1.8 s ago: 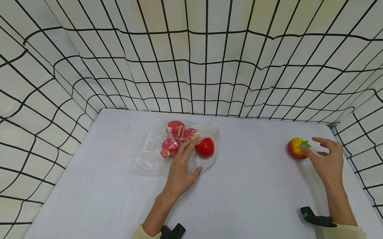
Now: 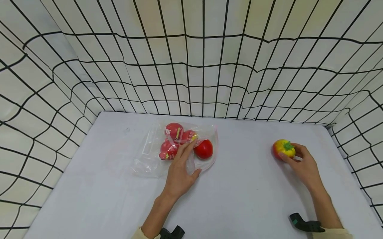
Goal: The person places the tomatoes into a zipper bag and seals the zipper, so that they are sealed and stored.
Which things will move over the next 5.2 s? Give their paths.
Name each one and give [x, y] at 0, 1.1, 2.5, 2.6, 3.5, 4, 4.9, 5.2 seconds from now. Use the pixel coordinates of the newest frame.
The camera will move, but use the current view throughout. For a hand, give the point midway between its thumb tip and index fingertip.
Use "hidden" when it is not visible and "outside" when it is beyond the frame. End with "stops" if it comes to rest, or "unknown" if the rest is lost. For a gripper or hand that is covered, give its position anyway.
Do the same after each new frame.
yellow-red bell pepper: [284, 150] [260, 150] [225, 161] [224, 162] [215, 165] [213, 162] [207, 158] [206, 158]
right hand: [278, 148] [255, 150] [222, 162] [220, 163] [212, 165] [209, 163] [204, 159] [202, 158]

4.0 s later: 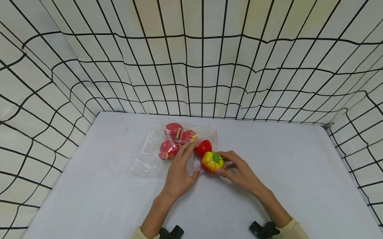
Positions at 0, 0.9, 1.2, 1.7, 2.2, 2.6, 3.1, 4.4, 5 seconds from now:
yellow-red bell pepper: [212, 162] [206, 158] [205, 157] [203, 156] [202, 156] [197, 155] [198, 155] [198, 158] [196, 160]
left hand: [193, 157] [194, 158] [194, 158] [194, 158] [195, 158] [194, 156] [193, 158] [193, 162] [187, 162]
right hand: [208, 163] [203, 159] [201, 158] [199, 157] [196, 157] [195, 157] [200, 157] [217, 143] [216, 146]

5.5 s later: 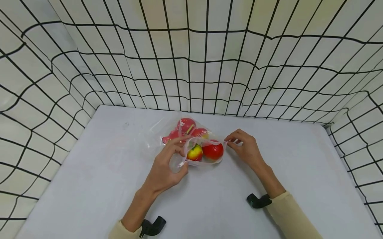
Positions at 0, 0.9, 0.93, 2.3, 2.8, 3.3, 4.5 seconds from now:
yellow-red bell pepper: [194, 153] [193, 144] stops
clear zipper bag with tomatoes: [183, 141] [187, 135] stops
left hand: [180, 160] [170, 157] [170, 157] [171, 154] [173, 156] [173, 159] [171, 156]
right hand: [218, 142] [225, 142] [226, 142] [216, 149] [204, 156] [206, 153] [190, 155]

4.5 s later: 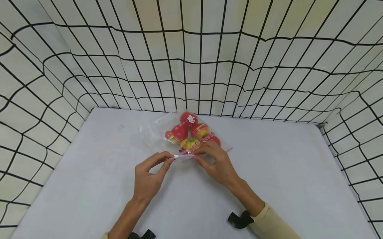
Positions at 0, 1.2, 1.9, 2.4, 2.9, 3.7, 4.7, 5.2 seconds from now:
left hand: [167, 158] [171, 162] [170, 162] [168, 159] [168, 157] [171, 157] [175, 159] [174, 158]
right hand: [186, 157] [175, 161] [176, 162] [181, 159] [184, 159] [183, 158] [187, 160] [190, 159]

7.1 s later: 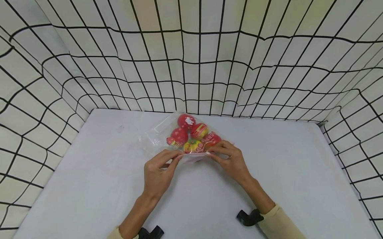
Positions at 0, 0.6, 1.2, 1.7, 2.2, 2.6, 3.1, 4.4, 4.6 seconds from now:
right hand: [201, 154] [204, 153] [205, 152] [207, 151] [208, 150] [210, 150] [211, 149] [213, 147] [213, 147]

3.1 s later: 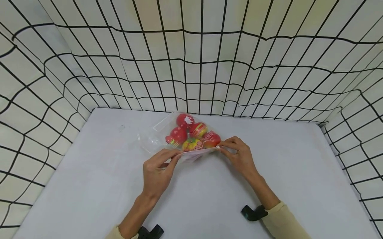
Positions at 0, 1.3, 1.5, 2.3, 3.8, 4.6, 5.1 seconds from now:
right hand: [211, 149] [213, 147] [214, 147] [216, 146] [220, 142] [221, 139] [222, 138]

